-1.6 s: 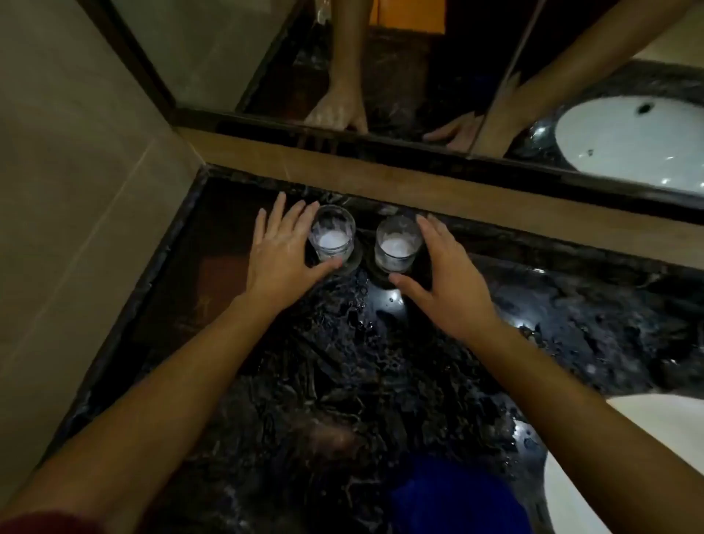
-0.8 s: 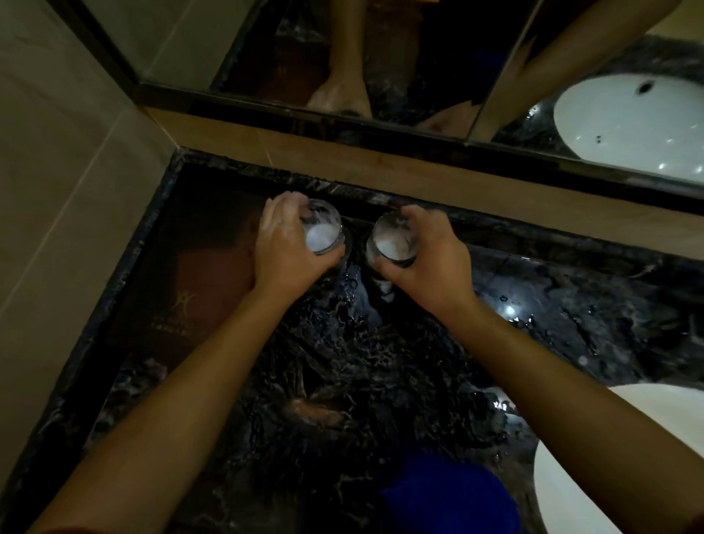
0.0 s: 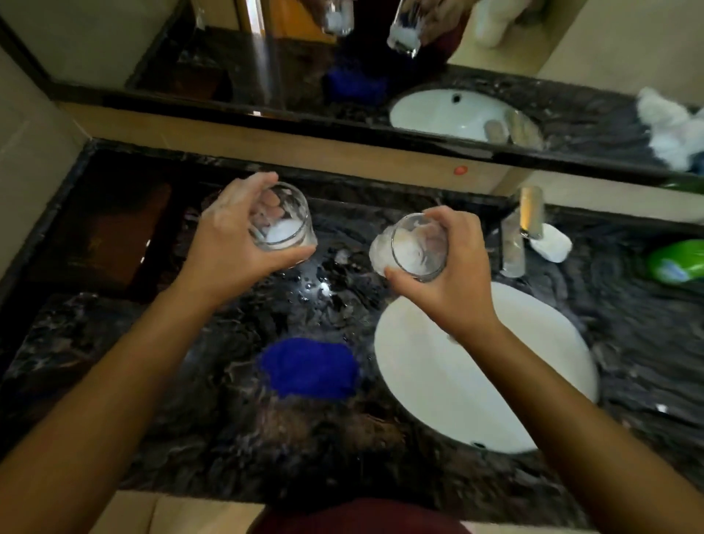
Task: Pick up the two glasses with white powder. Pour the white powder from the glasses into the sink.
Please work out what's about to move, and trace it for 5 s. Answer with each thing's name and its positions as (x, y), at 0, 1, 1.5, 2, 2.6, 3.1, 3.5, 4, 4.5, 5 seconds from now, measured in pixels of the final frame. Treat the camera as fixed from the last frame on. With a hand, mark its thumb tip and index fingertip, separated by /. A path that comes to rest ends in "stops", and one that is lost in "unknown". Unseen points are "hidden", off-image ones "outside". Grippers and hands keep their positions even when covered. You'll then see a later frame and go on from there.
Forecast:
clear drinking glass: (280, 218) (457, 428) (464, 447) (450, 460) stops
clear drinking glass: (411, 248) (606, 483) (610, 480) (583, 474) (581, 474) (594, 478) (579, 471) (575, 462) (558, 385) (489, 307)
left hand: (314, 250)/(276, 177) (491, 480)/(475, 402) (508, 492)/(471, 420) (489, 508)/(464, 438) (500, 511)/(466, 433) (595, 504)/(558, 428) (591, 514)/(562, 435) (596, 494)/(569, 436) (592, 407)/(542, 361) (515, 325)/(480, 290)
right hand: (390, 270)/(424, 219) (580, 504)/(610, 447) (598, 507)/(606, 447) (573, 501)/(579, 444) (576, 501)/(578, 440) (617, 480)/(606, 434) (614, 481)/(596, 454) (607, 467)/(592, 438) (606, 462)/(594, 427) (569, 315)/(573, 281)

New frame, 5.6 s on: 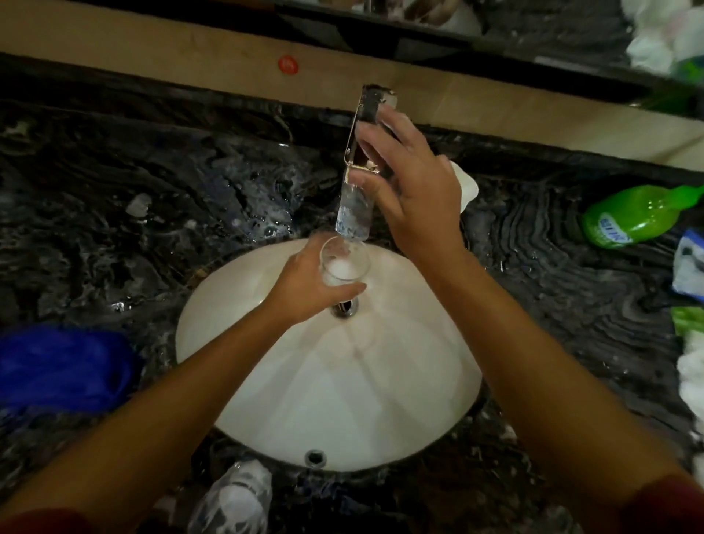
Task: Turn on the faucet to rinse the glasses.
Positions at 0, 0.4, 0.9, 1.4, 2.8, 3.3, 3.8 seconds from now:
clear drinking glass: (344, 262) (347, 256) (343, 277) (336, 281) (346, 265) stops
chrome faucet lever: (368, 127) (372, 111) (373, 117) stops
left hand: (365, 285)/(343, 243) (367, 277)/(341, 230) (359, 304)/(353, 265) (360, 288)/(350, 265) (323, 253)/(339, 253) (362, 277)/(344, 253) (332, 257)/(345, 270)
right hand: (353, 164)/(363, 124) (383, 145)/(394, 116) (344, 271)/(340, 278) (323, 260)/(323, 278) (339, 259)/(353, 246) (350, 247)/(334, 263) (355, 254)/(354, 257)

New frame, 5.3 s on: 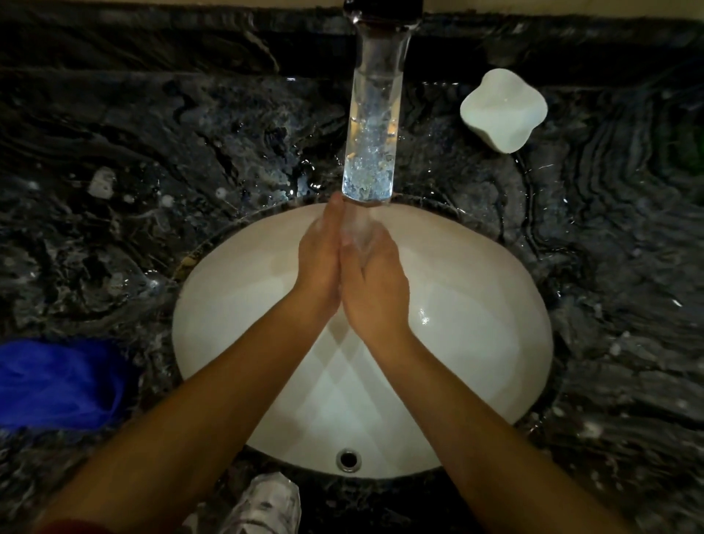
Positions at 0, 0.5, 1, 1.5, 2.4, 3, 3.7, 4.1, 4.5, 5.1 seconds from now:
clear drinking glass: (357, 237) (352, 243) (347, 266) (354, 253) (378, 268) (375, 286) (341, 277) (359, 245) stops
left hand: (339, 199)/(368, 222) (352, 222)/(366, 243) (349, 232)/(373, 243) (358, 228)/(380, 229) (393, 258)/(388, 227) (397, 273)/(397, 240) (343, 204)/(360, 247) (340, 213)/(364, 230) (335, 227)/(347, 227) (338, 209)/(353, 231)
right hand: (346, 233)/(354, 228) (334, 243)/(368, 218) (339, 242)/(337, 220) (330, 241)/(341, 215) (378, 228)/(353, 232) (370, 252)/(351, 273) (336, 284)/(335, 281) (339, 237)/(342, 247) (356, 213)/(346, 235) (357, 223)/(345, 240)

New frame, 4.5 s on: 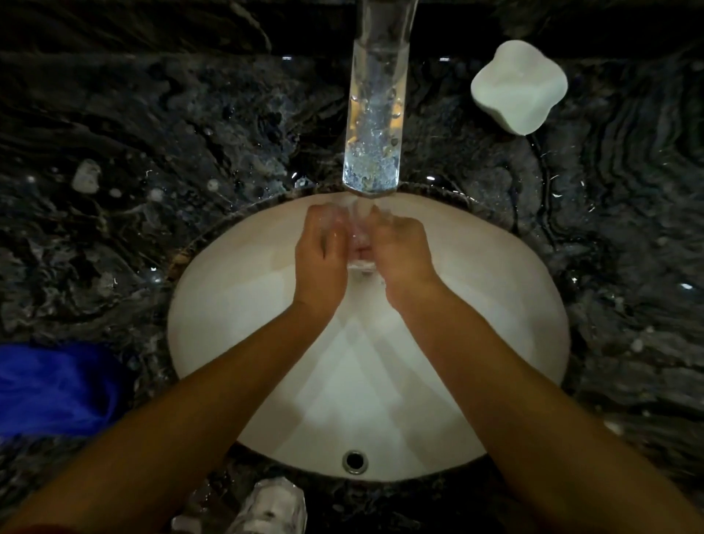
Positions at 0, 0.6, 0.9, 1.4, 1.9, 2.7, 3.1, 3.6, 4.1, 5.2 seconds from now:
clear drinking glass: (360, 239) (357, 239) (351, 241) (370, 242) (341, 238) (360, 249) (359, 244) (358, 235) (368, 240) (343, 248)
left hand: (337, 219)/(349, 219) (339, 199)/(356, 223) (328, 202)/(344, 224) (333, 205)/(348, 221) (323, 215)/(350, 225) (314, 226)/(339, 228) (331, 212)/(347, 231) (321, 204)/(337, 213) (342, 206)/(356, 209) (308, 203)/(348, 232)
right hand: (359, 204)/(348, 227) (359, 214)/(348, 232) (395, 229)/(398, 240) (351, 252)/(359, 269) (343, 215)/(355, 230) (334, 272)/(346, 286) (365, 222)/(371, 231) (375, 259)/(367, 244) (360, 203)/(349, 235) (334, 227)/(348, 226)

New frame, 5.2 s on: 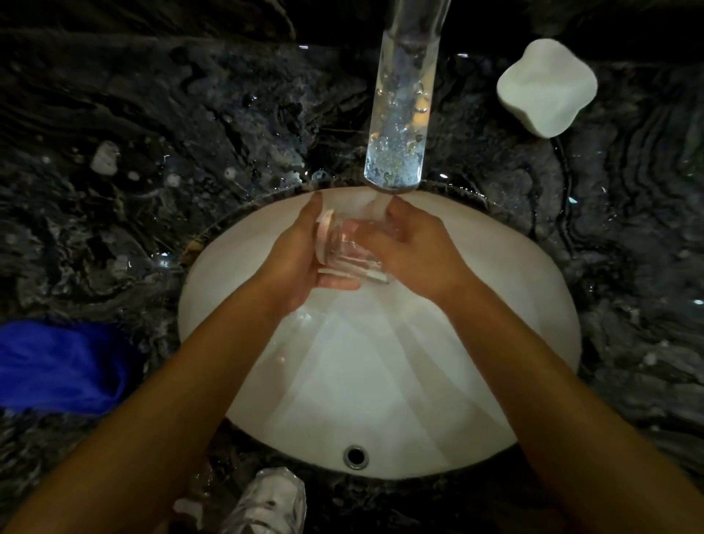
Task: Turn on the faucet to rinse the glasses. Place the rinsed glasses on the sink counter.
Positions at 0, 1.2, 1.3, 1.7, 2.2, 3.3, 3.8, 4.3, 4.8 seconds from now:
clear drinking glass: (268, 503) (268, 503) (268, 503) (268, 503) (268, 503) (268, 503) (268, 503) (278, 504) (300, 433)
clear drinking glass: (357, 247) (280, 327) (253, 331) (108, 460) outside outside hidden hidden hidden
left hand: (325, 200)/(363, 231) (273, 255)/(322, 280) (263, 293)/(289, 273) (158, 481)/(94, 355) outside outside outside outside/(241, 504) (341, 521)/(274, 436)
right hand: (350, 226)/(364, 225) (470, 140)/outside (399, 109)/outside (383, 152)/outside (385, 300)/(390, 177) (411, 478)/(424, 443) (412, 482)/(422, 452) (414, 477)/(426, 450) (421, 419)/(438, 352)

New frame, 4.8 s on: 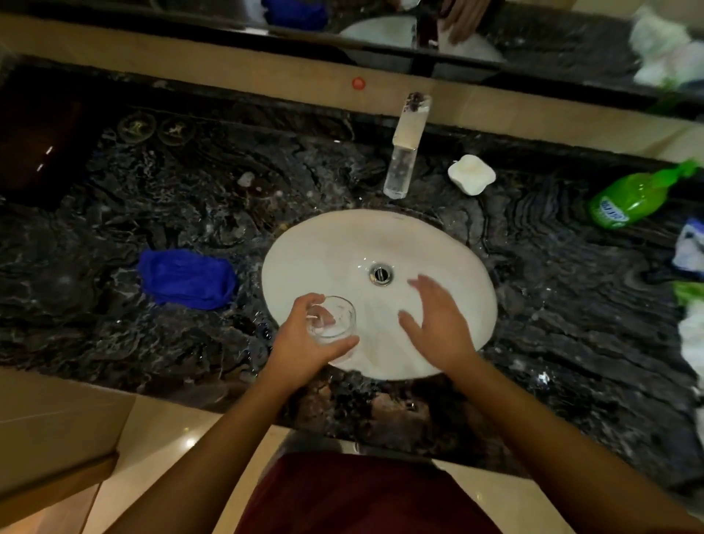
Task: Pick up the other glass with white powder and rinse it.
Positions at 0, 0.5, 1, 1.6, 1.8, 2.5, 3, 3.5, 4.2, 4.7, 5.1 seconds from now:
clear drinking glass: (331, 322) (377, 236) (391, 238) (383, 240) (385, 243) (376, 252) (385, 251) (384, 252) (381, 248) (377, 261) (382, 268)
left hand: (355, 344)/(325, 300) (395, 247)/(377, 215) (399, 250)/(390, 222) (394, 259)/(386, 220) (395, 257)/(389, 224) (393, 248)/(398, 235) (396, 261)/(386, 232) (397, 259)/(388, 235) (391, 253)/(385, 224) (393, 268)/(397, 241) (390, 274)/(395, 239)
right hand: (400, 310)/(411, 279) (386, 151)/(399, 122) (404, 119)/(412, 110) (399, 235)/(384, 233) (380, 232)/(374, 241) (372, 229)/(369, 234) (378, 212)/(363, 235) (358, 226)/(360, 245) (373, 246)/(376, 250) (380, 237)/(377, 228) (374, 246)/(372, 245)

